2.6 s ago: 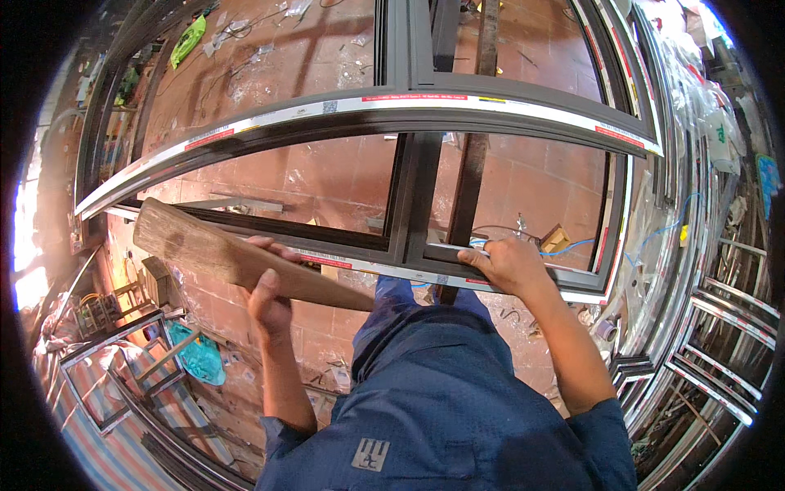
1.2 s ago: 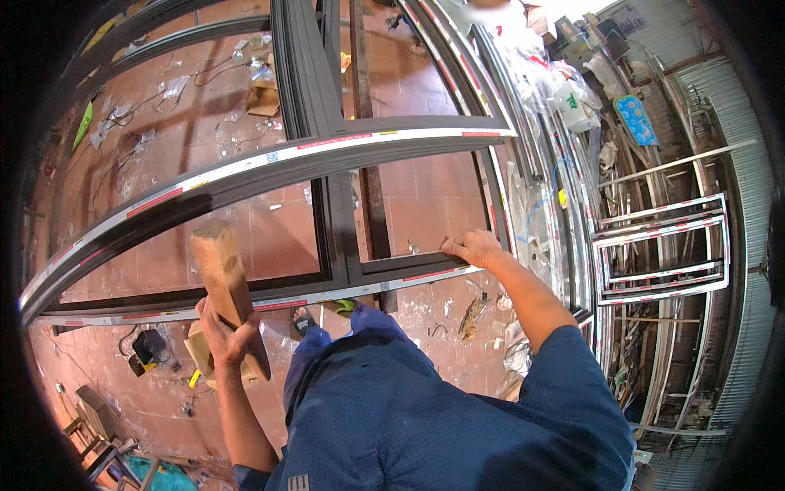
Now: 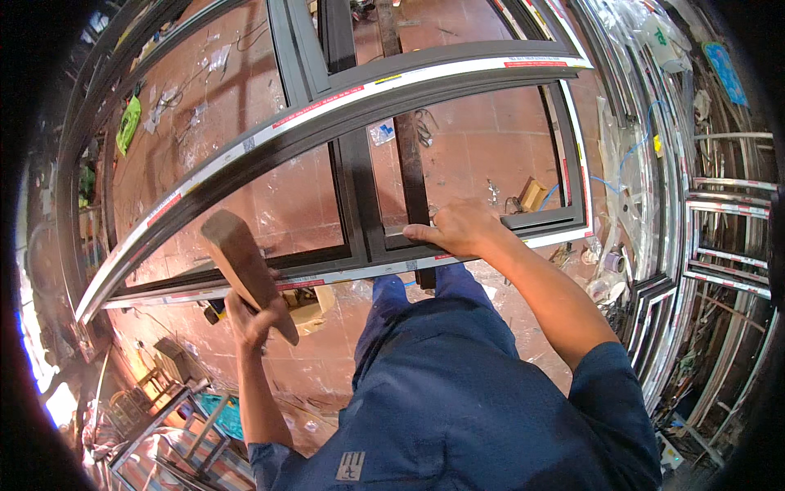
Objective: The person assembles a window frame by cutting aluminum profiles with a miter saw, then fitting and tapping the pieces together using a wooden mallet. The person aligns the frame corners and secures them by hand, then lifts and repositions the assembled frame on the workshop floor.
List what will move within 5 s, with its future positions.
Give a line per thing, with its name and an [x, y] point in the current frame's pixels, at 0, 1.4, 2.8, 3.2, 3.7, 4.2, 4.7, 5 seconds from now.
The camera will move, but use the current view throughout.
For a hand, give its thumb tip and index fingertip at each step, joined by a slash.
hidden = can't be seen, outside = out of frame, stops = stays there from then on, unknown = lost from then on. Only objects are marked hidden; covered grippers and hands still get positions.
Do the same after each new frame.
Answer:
wooden mallet stick: [248, 270] [347, 205] [261, 255] [269, 240] [262, 226] [262, 224] [250, 234] [229, 91]
short dark aluminum profile strip: [481, 228] [501, 226] [481, 224] [481, 228] [473, 235] [473, 235] [470, 242] [476, 238]
left hand: [278, 305]/[266, 277] [364, 234]/[428, 177] [269, 311]/[242, 287] [272, 293]/[242, 270] [270, 285]/[244, 264] [270, 285]/[248, 263] [245, 292]/[217, 267] [219, 166]/[197, 143]
right hand: [405, 230]/[448, 235] [442, 277]/[447, 238] [423, 233]/[457, 222] [371, 248]/[414, 223] [339, 240]/[395, 235] [367, 263]/[405, 232] [408, 253]/[422, 228] [408, 250]/[423, 227]

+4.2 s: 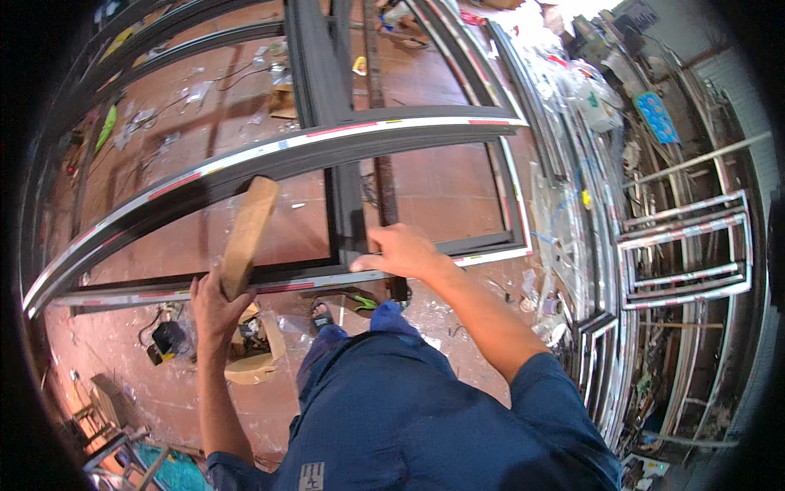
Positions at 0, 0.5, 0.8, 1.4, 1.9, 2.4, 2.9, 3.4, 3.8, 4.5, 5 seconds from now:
wooden mallet stick: [244, 241] [234, 243] [255, 103] [249, 128] stops
short dark aluminum profile strip: [446, 247] [440, 248] [445, 245] [527, 255] [287, 250] [281, 245] [279, 248] [281, 244] stops
left hand: [250, 295]/[230, 272] [229, 294]/[204, 264] [242, 159]/[224, 136] [411, 295]/[397, 209] [287, 297]/[278, 288] stops
right hand: [352, 271]/[381, 252] [383, 270]/[394, 250] [383, 267]/[395, 248] [610, 237]/[567, 209] [371, 258]/[374, 257] [368, 253]/[367, 248] [475, 186]/[479, 183] [515, 240]/[512, 238] [512, 235]/[513, 233] [515, 242]/[511, 235] [491, 180]/[490, 179]

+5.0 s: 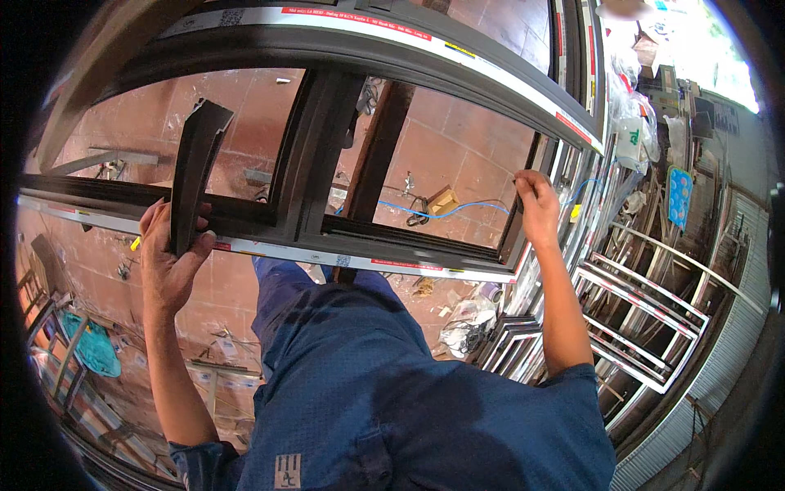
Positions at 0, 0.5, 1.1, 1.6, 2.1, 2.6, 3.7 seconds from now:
short dark aluminum profile strip: [190, 184] [198, 196] [210, 197] [215, 190] [230, 183] [212, 186] [202, 173]
left hand: [206, 239]/[196, 223] [207, 239]/[197, 219] [213, 241]/[203, 213] [216, 239]/[207, 219] [216, 238]/[202, 223] [212, 234]/[204, 215] [203, 223]/[206, 202]
right hand: [522, 178]/[521, 174] [498, 257]/[500, 259] [502, 265]/[503, 263] [385, 218]/[382, 211] [289, 215]/[323, 206] [289, 208]/[326, 205] [285, 209]/[325, 206]

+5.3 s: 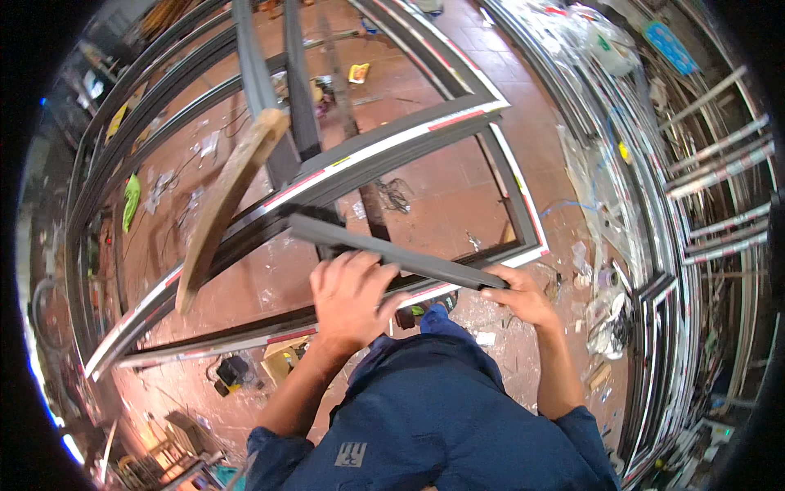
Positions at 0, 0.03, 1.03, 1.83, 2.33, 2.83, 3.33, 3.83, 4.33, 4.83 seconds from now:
short dark aluminum profile strip: [399, 258] [407, 252] [490, 239] [456, 242] [449, 262] [443, 260] [442, 264] [432, 267] [438, 265] [438, 264]
left hand: [399, 297]/[391, 266] [406, 293]/[400, 260] [466, 275]/[446, 250] [449, 313]/[441, 297] [441, 277]/[417, 267] [426, 276]/[403, 271] [421, 278]/[394, 270] [398, 286]/[381, 275] [414, 274]/[408, 265] [430, 261]/[411, 274]
right hand: [478, 295]/[474, 282] [484, 295]/[481, 283] [517, 300]/[513, 288] [496, 262]/[506, 242] [459, 268]/[476, 243] [447, 271]/[468, 250] [440, 277]/[459, 256] [428, 283]/[440, 267] [433, 277]/[446, 264] [440, 277]/[453, 263]

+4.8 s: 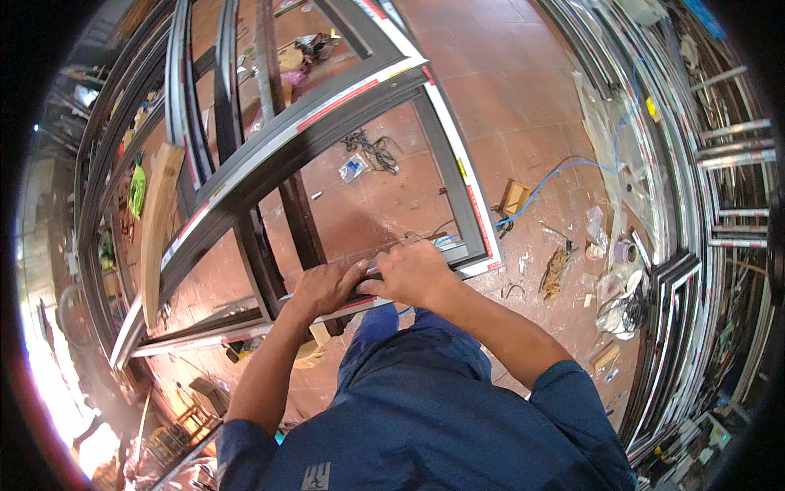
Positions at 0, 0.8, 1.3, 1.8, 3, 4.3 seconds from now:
short dark aluminum profile strip: [373, 269] [376, 271] [389, 262] [384, 269] [374, 278] [380, 273]
left hand: [362, 268]/[352, 274] [387, 258]/[381, 268] [392, 269]/[373, 271] [383, 282]/[356, 274] [348, 294]/[329, 283] [363, 269]/[359, 267]
right hand: [363, 292]/[390, 269] [374, 280]/[387, 261] [406, 265]/[433, 248] [408, 269]/[437, 246] [396, 269]/[420, 260] [389, 262]/[415, 255]

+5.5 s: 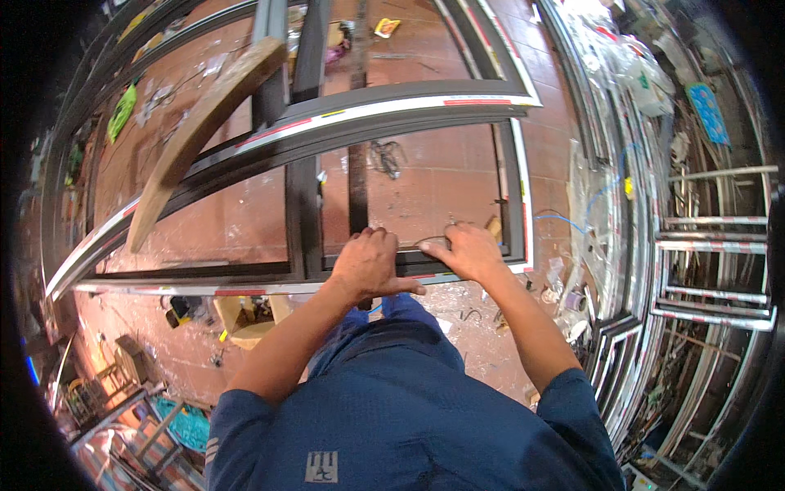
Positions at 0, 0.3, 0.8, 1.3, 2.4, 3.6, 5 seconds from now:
left hand: [421, 294]/[386, 248] [423, 287]/[392, 247] [422, 282]/[405, 249] [429, 291]/[414, 256] [414, 270]/[399, 250] [409, 276]/[388, 259] [416, 250]/[409, 249]
right hand: [425, 248]/[453, 244] [423, 242]/[449, 244] [424, 245]/[447, 242] [423, 247]/[437, 239] [428, 265]/[459, 247] [428, 276]/[447, 257] [431, 242]/[448, 251]

